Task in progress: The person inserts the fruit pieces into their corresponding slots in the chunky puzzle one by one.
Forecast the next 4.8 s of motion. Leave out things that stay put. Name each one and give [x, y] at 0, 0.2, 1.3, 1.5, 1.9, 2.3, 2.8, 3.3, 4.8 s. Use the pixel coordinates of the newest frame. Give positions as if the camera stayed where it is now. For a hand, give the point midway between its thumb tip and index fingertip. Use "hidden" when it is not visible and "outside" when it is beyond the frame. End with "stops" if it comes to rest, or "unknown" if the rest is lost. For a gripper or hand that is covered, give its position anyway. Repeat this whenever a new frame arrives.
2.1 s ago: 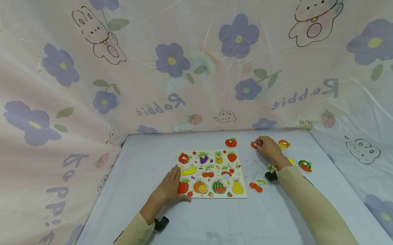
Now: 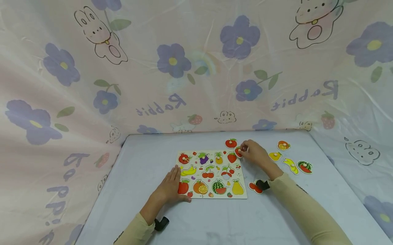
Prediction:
red strawberry puzzle piece: [239, 152] [237, 154] [233, 157] stops
right hand: [243, 153] [240, 154] [235, 157] [235, 157] [235, 158] [235, 158] [235, 158] [239, 160] [288, 163]

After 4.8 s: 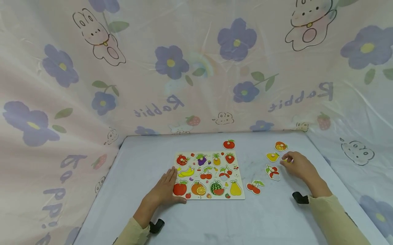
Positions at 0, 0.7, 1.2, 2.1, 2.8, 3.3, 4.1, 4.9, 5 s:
yellow banana puzzle piece: [285, 163] [289, 166] [288, 166] [286, 165] [272, 163] [261, 161] [241, 162] [227, 163] [225, 164]
right hand: [285, 163] [295, 169] [294, 168] [291, 167] [276, 165] [264, 163] [244, 162] [230, 163] [228, 163]

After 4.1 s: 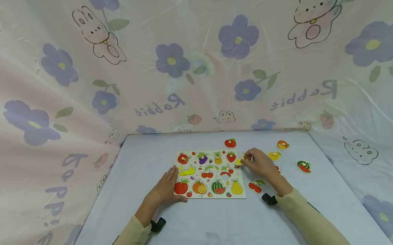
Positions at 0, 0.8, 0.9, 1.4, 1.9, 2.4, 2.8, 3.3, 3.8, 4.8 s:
yellow banana puzzle piece: [242, 161] [228, 162] [226, 163] [219, 163] [213, 165] [207, 167] [201, 168] [195, 169] [189, 171] [186, 172]
right hand: [246, 161] [231, 162] [230, 162] [222, 163] [217, 166] [209, 167] [204, 168] [198, 169] [193, 171] [188, 173]

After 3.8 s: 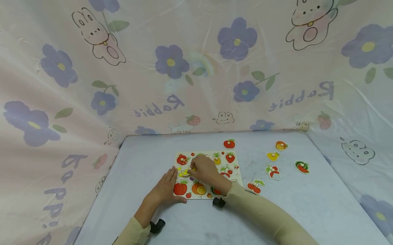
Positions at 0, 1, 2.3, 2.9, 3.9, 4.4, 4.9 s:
right hand: [192, 172] [187, 174] [188, 174] [198, 166] [219, 163] [232, 165] [243, 172]

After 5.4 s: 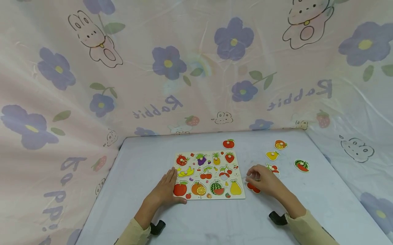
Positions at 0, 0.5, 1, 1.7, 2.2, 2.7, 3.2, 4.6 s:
red cherries puzzle piece: [254, 188] [254, 188] [253, 186] [253, 186] [252, 181] [242, 177] [232, 176] [211, 174]
right hand: [249, 180] [253, 185] [254, 186] [255, 186] [254, 180] [243, 175] [232, 175] [210, 173]

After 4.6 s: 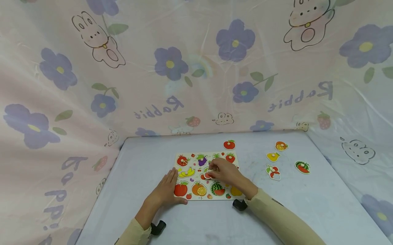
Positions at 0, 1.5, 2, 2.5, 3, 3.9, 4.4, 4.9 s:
right hand: [211, 174] [206, 175] [206, 175] [208, 175] [211, 177] [228, 175] [240, 173] [250, 171]

